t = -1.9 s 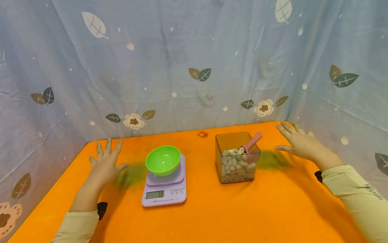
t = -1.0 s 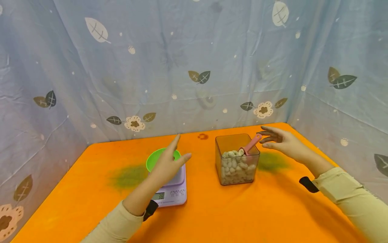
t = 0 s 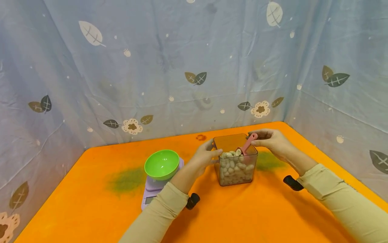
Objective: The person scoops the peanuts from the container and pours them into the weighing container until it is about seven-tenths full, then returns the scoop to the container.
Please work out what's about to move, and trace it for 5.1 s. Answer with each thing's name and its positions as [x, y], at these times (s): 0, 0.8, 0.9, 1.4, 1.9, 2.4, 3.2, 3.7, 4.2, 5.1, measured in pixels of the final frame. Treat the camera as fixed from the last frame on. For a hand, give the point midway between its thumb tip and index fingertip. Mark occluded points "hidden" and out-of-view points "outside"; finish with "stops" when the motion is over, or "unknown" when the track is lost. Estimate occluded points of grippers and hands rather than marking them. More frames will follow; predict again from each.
pink plastic scoop: [246, 146] [243, 146] [243, 146] [240, 145] [239, 144] [241, 141] [240, 141] [244, 140] [248, 134] [229, 126]
scoopful of peanuts in shells: hidden hidden hidden [230, 151] [229, 148] [229, 146] [228, 143] [232, 141] [238, 134] [216, 126]
right hand: [251, 139] [246, 141] [246, 140] [248, 136] [250, 134] [258, 132] [256, 132] [264, 133] [270, 129] [249, 119]

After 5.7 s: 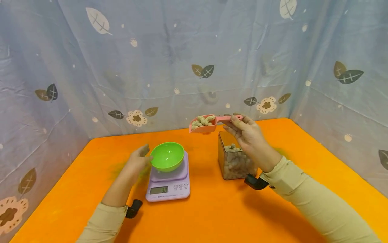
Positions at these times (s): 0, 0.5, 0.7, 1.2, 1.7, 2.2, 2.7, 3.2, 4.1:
pink plastic scoop: [214, 122] [196, 129] [190, 131] [187, 132] [208, 121] [237, 116] [258, 118] [258, 126] [238, 140]
scoopful of peanuts in shells: [202, 122] [186, 130] [180, 133] [167, 160] stops
left hand: [150, 151] [152, 154] [152, 154] [152, 155] [151, 154] [144, 150] [152, 142] [198, 144] [226, 142]
right hand: [234, 115] [214, 121] [206, 122] [196, 122] [226, 111] [258, 109] [280, 111] [274, 115] [246, 131]

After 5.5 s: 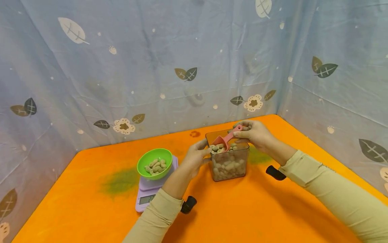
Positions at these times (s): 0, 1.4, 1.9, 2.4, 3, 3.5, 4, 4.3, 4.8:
pink plastic scoop: [226, 140] [229, 135] [236, 127] [237, 120] [221, 117] [203, 120] [191, 125] [183, 131] [170, 139]
scoopful of peanuts in shells: [216, 148] [218, 140] [224, 131] [223, 125] [208, 121] [191, 124] [181, 130] [175, 136] [164, 150]
right hand: [235, 130] [246, 127] [255, 120] [258, 113] [240, 108] [222, 112] [210, 117] [201, 122] [177, 130]

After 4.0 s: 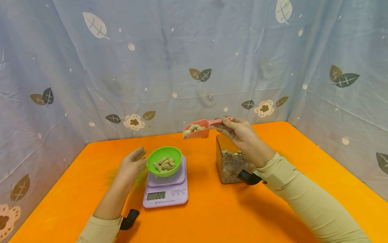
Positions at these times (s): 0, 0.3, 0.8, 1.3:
pink plastic scoop: [205, 126] [197, 131] [184, 137] [195, 127]
scoopful of peanuts in shells: [193, 130] [186, 135] [174, 149] [165, 162]
left hand: [144, 155] [147, 159] stops
right hand: [224, 119] [215, 124] [191, 129] [212, 118]

